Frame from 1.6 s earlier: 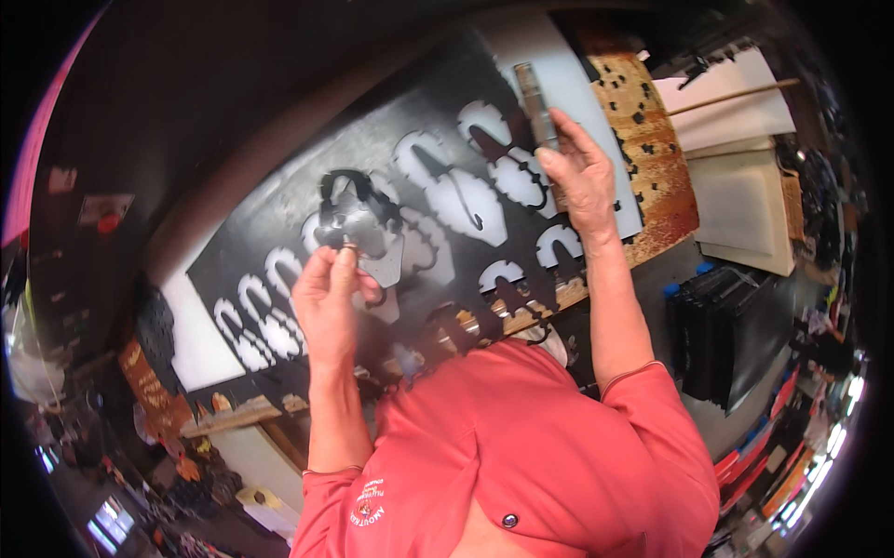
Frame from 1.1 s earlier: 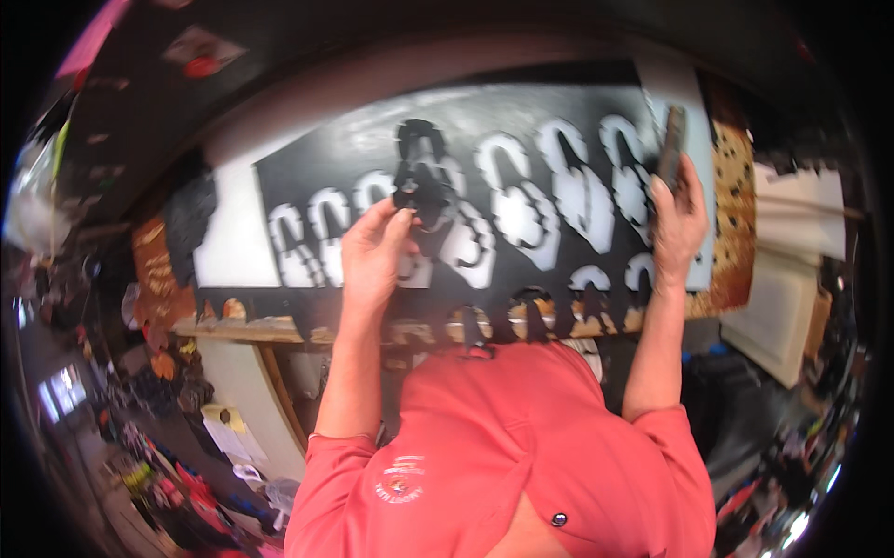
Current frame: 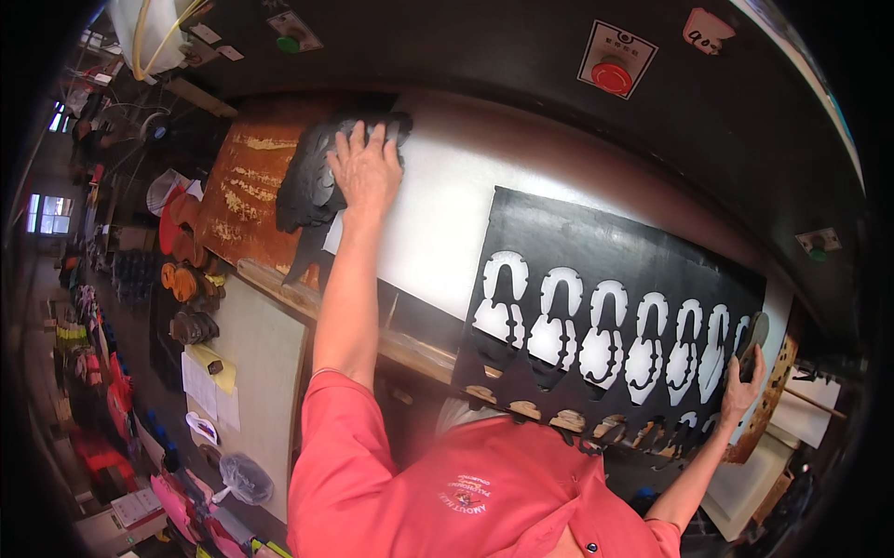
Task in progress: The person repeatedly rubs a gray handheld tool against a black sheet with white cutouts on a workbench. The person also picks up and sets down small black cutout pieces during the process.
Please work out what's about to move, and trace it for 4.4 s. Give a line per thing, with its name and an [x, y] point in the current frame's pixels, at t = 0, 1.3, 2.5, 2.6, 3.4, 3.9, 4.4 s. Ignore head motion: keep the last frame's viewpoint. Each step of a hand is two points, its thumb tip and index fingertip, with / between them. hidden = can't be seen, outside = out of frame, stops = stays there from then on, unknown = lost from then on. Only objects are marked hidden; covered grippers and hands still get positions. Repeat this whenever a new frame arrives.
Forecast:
gray metal sole-shaped cutting die: [753, 346] [736, 379] [565, 274] [567, 274] [782, 388] [753, 357] [676, 318]
large black sheet with cutouts: [615, 314] [605, 345] [597, 343] [597, 343] [623, 354] [622, 356] [612, 350]
black cutout piece: [370, 151] [357, 163] stops
left hand: [390, 142]/[377, 125] [502, 221]/[502, 197] [500, 225]/[512, 218] [500, 225]/[511, 218] [466, 201]/[473, 196] [471, 203]/[476, 198] [485, 210]/[490, 205]
right hand: [737, 361]/[757, 345] [708, 408]/[737, 383] [591, 318]/[609, 271] [582, 321]/[605, 266] [781, 409]/[784, 366] [730, 364]/[759, 362] [650, 351]/[693, 322]

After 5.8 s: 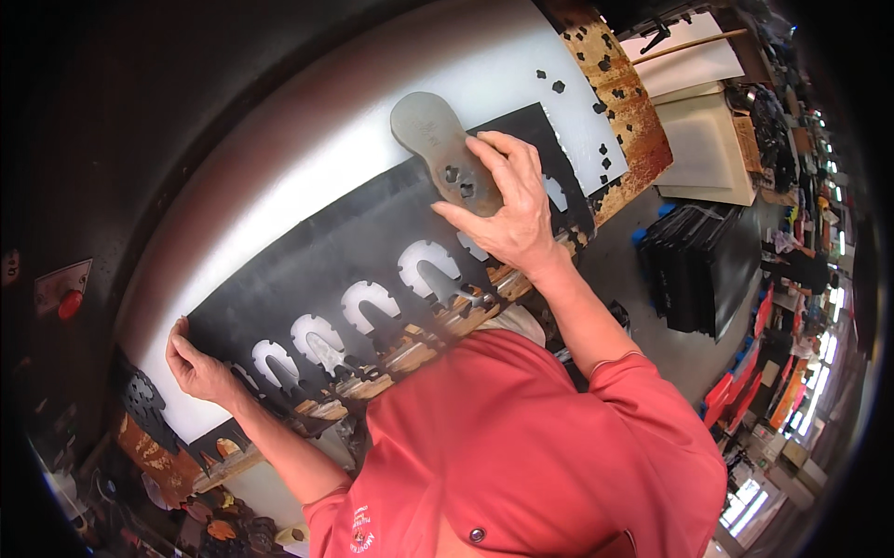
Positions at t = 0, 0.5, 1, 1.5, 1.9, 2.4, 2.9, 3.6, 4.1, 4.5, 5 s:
gray metal sole-shaped cutting die: [447, 153] [436, 151] [231, 321] [240, 312] [228, 323] [235, 326] [235, 326] [235, 326] [235, 326] [235, 326] [227, 338]
large black sheet with cutouts: [380, 272] [361, 271] [351, 313] stops
left hand: [175, 338]/[179, 323] [179, 330]/[183, 318] [175, 344]/[179, 323] [167, 357]/[174, 328] [168, 358]/[175, 327] [167, 371]/[168, 346] [370, 347]/[363, 362] [350, 322]/[347, 340] [359, 321]/[353, 341] [373, 329]/[366, 350] [356, 371]/[353, 384]
right hand: [448, 204]/[473, 140] [451, 205]/[458, 147] [289, 324]/[237, 306] [302, 314]/[249, 294] [288, 324]/[239, 301] [302, 306]/[260, 270] [366, 242]/[365, 232] [513, 165]/[510, 170] [478, 197]/[489, 200] [398, 247]/[398, 243] [275, 340]/[219, 320]

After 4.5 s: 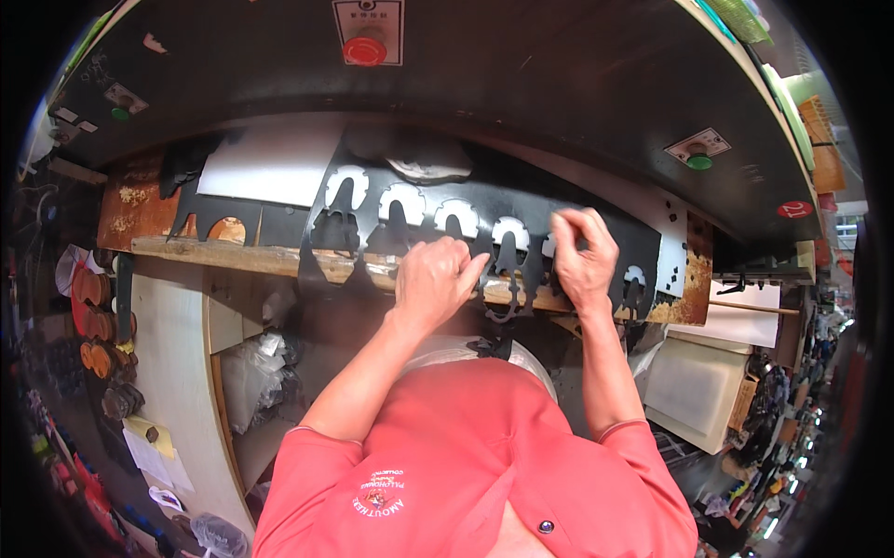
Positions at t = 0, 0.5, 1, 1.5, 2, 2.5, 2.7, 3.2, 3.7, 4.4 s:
gray metal sole-shaped cutting die: [427, 160] [393, 155] [441, 120] [506, 141] [497, 141] [507, 164] [491, 177] [495, 179] [495, 182] [488, 179]
black cutout piece: hidden hidden hidden [488, 186] [456, 185] [373, 148] [295, 152] [288, 127] [301, 103] [216, 127]
left hand: [483, 259]/[458, 271] [464, 263]/[447, 272] [358, 177]/[360, 152] [406, 185]/[394, 167] [477, 203]/[474, 190] [341, 170]/[354, 180] [279, 167]/[291, 176] [264, 131]/[273, 134] [268, 113]/[271, 118] [346, 136]/[338, 112]
right hand: [557, 220]/[560, 218] [406, 198]/[396, 140] [451, 159]/[452, 120] [514, 159]/[506, 135] [496, 158]/[502, 134] [498, 208]/[519, 161] [491, 219]/[504, 174] stops

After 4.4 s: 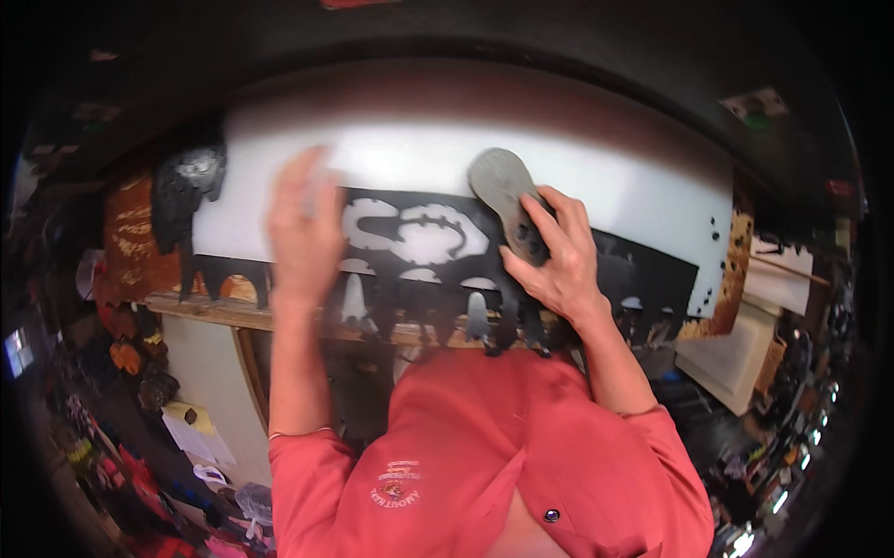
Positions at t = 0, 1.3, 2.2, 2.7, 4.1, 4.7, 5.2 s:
gray metal sole-shaped cutting die: [510, 204] [513, 232] stops
large black sheet with cutouts: [489, 275] [489, 275] [511, 272] [513, 258] [494, 264] stops
left hand: [334, 180]/[319, 149] [399, 193]/[401, 175] [437, 317]/[430, 304] [446, 291]/[430, 296] [470, 267]/[456, 275] [474, 270]/[458, 279] [478, 288]/[466, 299]
right hand: [515, 249]/[527, 199] [536, 275]/[550, 214] [662, 292]/[673, 292] [661, 285]/[656, 283] [708, 269]/[708, 264] [635, 276]/[637, 278] [568, 266]/[589, 242]

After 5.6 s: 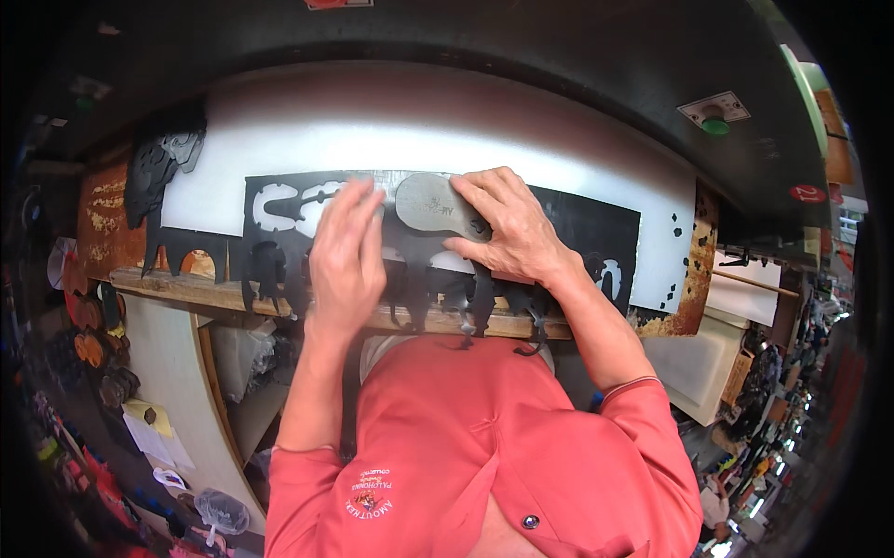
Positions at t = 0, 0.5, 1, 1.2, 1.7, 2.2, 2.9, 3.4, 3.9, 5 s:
gray metal sole-shaped cutting die: [450, 205] [585, 168] [644, 211] [628, 211] [582, 199] [579, 200] [571, 207] [575, 206] [573, 207] [565, 242]
large black sheet with cutouts: [437, 244] [437, 244] [437, 244] [437, 244] [437, 244] [436, 263] [423, 261] stops
black cutout piece: hidden [558, 195] [538, 179] [538, 179] [485, 192] [390, 226] [240, 185] [277, 117] [187, 143] [223, 126]
left hand: [372, 221]/[375, 196] [382, 206]/[382, 177] [432, 218]/[419, 175] [522, 234]/[504, 196] [488, 200]/[479, 215] [379, 273]/[385, 262] [221, 206]/[237, 201] [276, 123]/[268, 126] [183, 134]/[169, 137] [449, 233]/[466, 183]
right hand: [456, 243]/[456, 178] [603, 168]/[574, 143] [660, 214]/[641, 186] [635, 219]/[622, 189] [569, 222]/[596, 196] [571, 222]/[598, 195] [568, 227]/[589, 197] [573, 228]/[592, 199] [570, 229]/[591, 201] [573, 267]/[591, 223]

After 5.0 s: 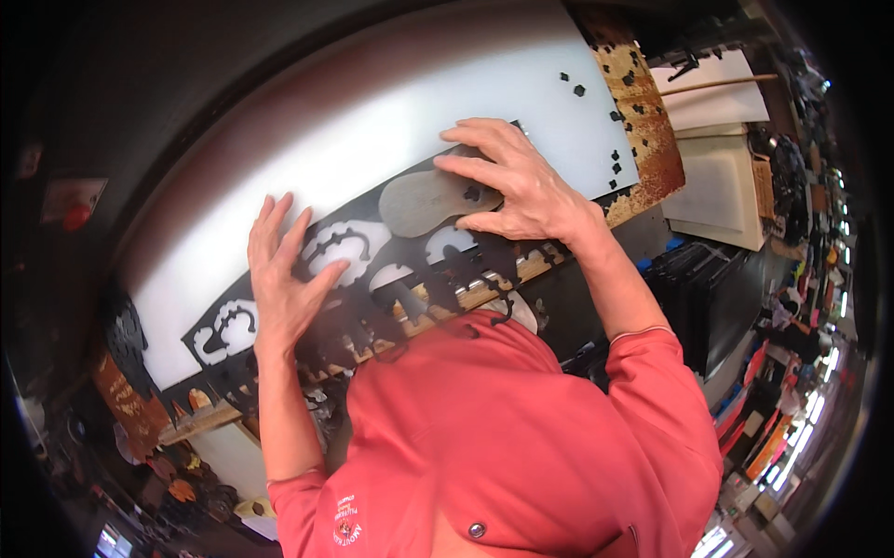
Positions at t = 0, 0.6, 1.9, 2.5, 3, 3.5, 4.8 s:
gray metal sole-shaped cutting die: [440, 195] [454, 191] [452, 173] [452, 173] [452, 173] [452, 173] [578, 83]
left hand: [331, 261]/[309, 214] [384, 250]/[377, 195] [378, 300]/[369, 303] [363, 281]/[352, 282] [363, 280]/[348, 280] [378, 292]/[364, 302] [377, 226]/[369, 198]
right hand: [468, 212]/[446, 161] [509, 201]/[512, 141] [558, 134]/[558, 122] [564, 185]/[566, 189] [553, 190]/[555, 192] [532, 205]/[544, 187] [613, 78]/[558, 61]

